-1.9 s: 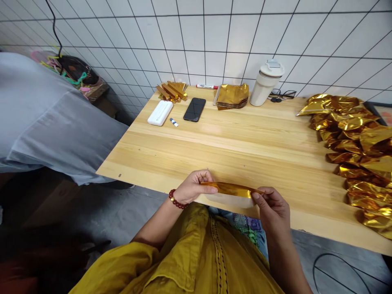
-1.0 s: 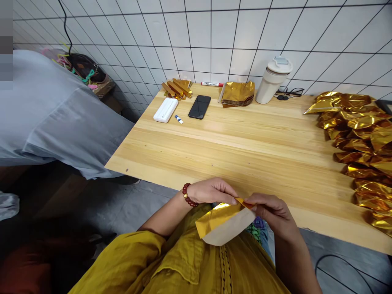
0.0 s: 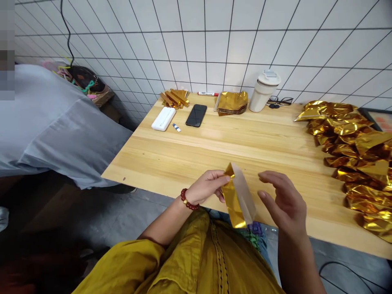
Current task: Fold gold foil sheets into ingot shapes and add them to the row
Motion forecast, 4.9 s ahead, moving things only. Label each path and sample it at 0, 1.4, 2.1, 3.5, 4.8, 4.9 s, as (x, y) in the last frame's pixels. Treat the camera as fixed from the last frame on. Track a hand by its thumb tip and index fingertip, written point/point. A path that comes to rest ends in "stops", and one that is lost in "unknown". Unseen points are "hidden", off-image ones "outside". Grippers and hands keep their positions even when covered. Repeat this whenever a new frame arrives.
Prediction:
folded gold foil sheet: (238, 197) (242, 186) (239, 185) (239, 149) stops
left hand: (237, 180)/(231, 189) (234, 182)/(231, 185) (231, 192)/(232, 188) (238, 167)/(234, 150) stops
right hand: (258, 196)/(257, 183) (252, 190)/(254, 189) (251, 196)/(247, 190) (242, 165)/(244, 149) (245, 162)/(244, 150) (245, 161)/(244, 149)

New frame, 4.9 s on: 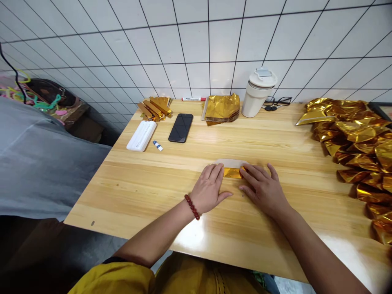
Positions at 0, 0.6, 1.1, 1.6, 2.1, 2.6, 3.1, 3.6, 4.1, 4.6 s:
folded gold foil sheet: (232, 170) (232, 170) (233, 169) (233, 169) (234, 169) (234, 178) (236, 175) (234, 173) (235, 169) (237, 168)
left hand: (234, 194)/(226, 168) (233, 193)/(227, 170) (238, 198)/(234, 172) (238, 198)/(231, 168) (238, 197)/(229, 170) (235, 191)/(230, 176) (226, 181)/(230, 174) (223, 177)/(227, 176) (223, 167)/(224, 169) (223, 168)/(223, 167)
right hand: (242, 184)/(240, 169) (243, 183)/(240, 171) (244, 182)/(241, 172) (243, 183)/(241, 172) (244, 184)/(240, 173) (243, 185)/(241, 175) (247, 182)/(242, 174) (249, 178)/(243, 174) (252, 174)/(245, 168) (251, 171)/(246, 168)

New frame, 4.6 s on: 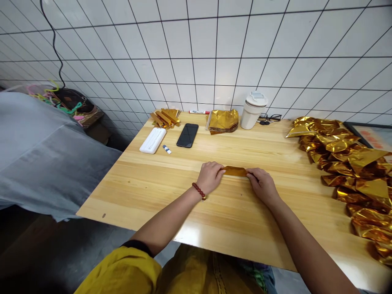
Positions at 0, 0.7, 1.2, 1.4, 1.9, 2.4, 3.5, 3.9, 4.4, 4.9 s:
folded gold foil sheet: (236, 171) (232, 178) (235, 175) (235, 174) (235, 171) (235, 172) (236, 164) (239, 153) (238, 151) (235, 151)
left hand: (224, 170)/(224, 170) (220, 178)/(224, 178) (223, 175)/(225, 176) (223, 173)/(224, 174) (224, 171)/(224, 166) (224, 176)/(230, 176) (232, 163)/(229, 163) (233, 146)/(228, 142) (233, 146)/(233, 147) (229, 144)/(228, 147)
right hand: (248, 174)/(244, 171) (246, 180)/(243, 179) (248, 178)/(244, 177) (247, 177)/(245, 178) (246, 175)/(245, 167) (246, 176)/(242, 173) (249, 158)/(247, 157) (244, 148)/(243, 149) (244, 149)/(240, 149) (244, 150)/(247, 162)

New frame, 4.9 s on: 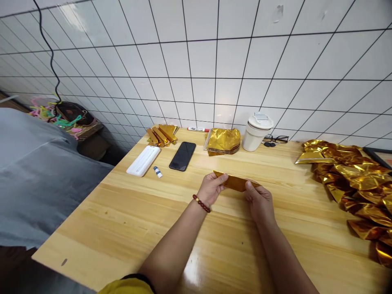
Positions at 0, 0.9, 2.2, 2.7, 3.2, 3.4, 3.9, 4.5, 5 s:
left hand: (228, 175)/(227, 176) (221, 168)/(225, 170) (222, 169)/(224, 168) (223, 170)/(224, 167) (224, 170)/(224, 167) (224, 174)/(224, 167) (223, 177)/(227, 167) (228, 179)/(223, 164) (226, 174)/(216, 161)
right hand: (247, 182)/(251, 197) (248, 180)/(247, 188) (250, 179)/(246, 178) (250, 179)/(245, 179) (250, 180)/(246, 180) (250, 180)/(246, 178) (246, 181)/(247, 174) (242, 183)/(243, 178) (237, 190)/(237, 181)

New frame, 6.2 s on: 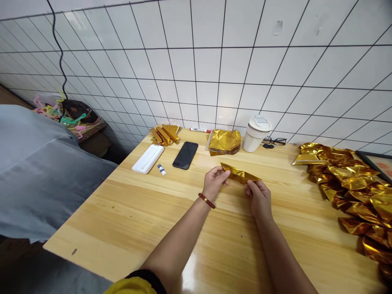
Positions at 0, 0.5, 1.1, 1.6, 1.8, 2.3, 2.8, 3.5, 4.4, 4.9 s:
folded gold foil sheet: (240, 175) (239, 178) (237, 183) (234, 181) (237, 183) (235, 177) (235, 178) (236, 176) (237, 177) (239, 176)
left hand: (231, 171)/(228, 171) (236, 176)/(234, 177) (238, 178)/(236, 180) (229, 172)/(228, 180) (228, 175)/(230, 179) (226, 168)/(226, 167) (232, 175)/(229, 176) (232, 172)/(232, 174) (232, 170)/(230, 172) (232, 172)/(228, 171)

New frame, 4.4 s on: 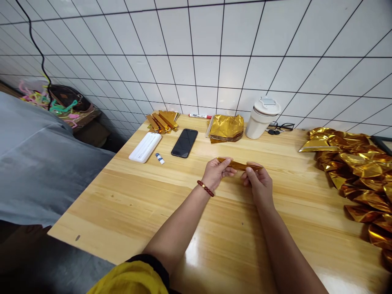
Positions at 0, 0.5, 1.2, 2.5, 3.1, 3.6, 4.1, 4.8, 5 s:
folded gold foil sheet: (239, 166) (241, 165) (240, 166) (231, 168) (232, 170) (238, 165) (236, 163) stops
left hand: (233, 158)/(232, 160) (234, 160)/(229, 160) (230, 160)/(228, 156) (231, 162)/(227, 162) (218, 153)/(221, 160) (228, 157)/(226, 154) (225, 154)/(224, 155) (228, 160)/(229, 151) (234, 163)/(226, 148)
right hand: (248, 167)/(247, 168) (251, 165)/(249, 176) (252, 167)/(256, 181) (246, 169)/(247, 172) (252, 168)/(249, 171) (258, 166)/(255, 168) (252, 168)/(250, 166) (252, 168)/(255, 162) (250, 169)/(252, 166)

